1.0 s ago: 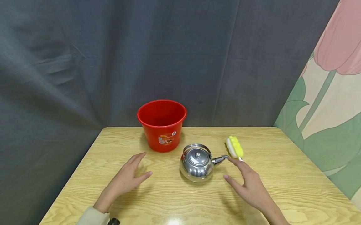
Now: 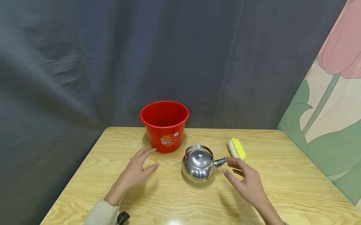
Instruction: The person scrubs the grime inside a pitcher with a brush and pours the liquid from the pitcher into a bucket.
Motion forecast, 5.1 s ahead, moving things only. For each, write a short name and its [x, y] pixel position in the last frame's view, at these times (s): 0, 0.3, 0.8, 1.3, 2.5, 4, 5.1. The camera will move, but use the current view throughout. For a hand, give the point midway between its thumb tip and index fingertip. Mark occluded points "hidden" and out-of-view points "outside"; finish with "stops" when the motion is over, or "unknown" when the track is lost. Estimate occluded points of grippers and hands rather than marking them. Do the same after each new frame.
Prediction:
left hand: [161, 157] [164, 156] [169, 154] [172, 152] [183, 151] [188, 151] [190, 150]
right hand: [229, 165] [228, 164] [225, 161] [222, 158] [214, 155] [209, 157] [205, 156]

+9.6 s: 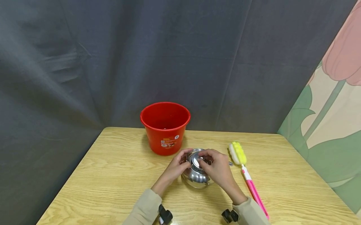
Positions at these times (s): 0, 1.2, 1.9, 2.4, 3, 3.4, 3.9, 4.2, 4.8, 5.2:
round steel lid with knob: [200, 161] [208, 167] [213, 175] [215, 184] [217, 191] [217, 194] [214, 196] stops
right hand: [203, 158] [211, 165] [217, 173] [219, 182] [221, 191] [219, 193] [216, 195] [214, 196] [215, 198] [217, 198]

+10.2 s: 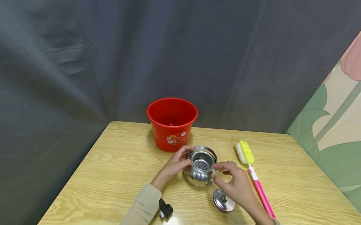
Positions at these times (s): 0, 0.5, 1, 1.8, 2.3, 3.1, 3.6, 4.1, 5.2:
right hand: [217, 173] [214, 170] [211, 170] [207, 169] [205, 169] [201, 169] [201, 170] [200, 170] [206, 171]

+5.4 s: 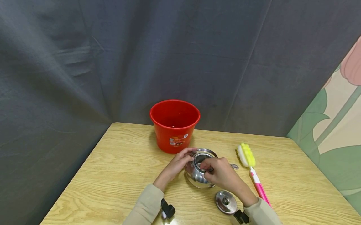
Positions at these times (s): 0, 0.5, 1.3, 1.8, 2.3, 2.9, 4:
perforated steel strainer basket: [205, 162] [206, 161] [205, 159] [209, 158] [216, 159] [226, 162] [246, 174]
right hand: [208, 172] [208, 170] [209, 168] [212, 167] [219, 169] [228, 173] [248, 185]

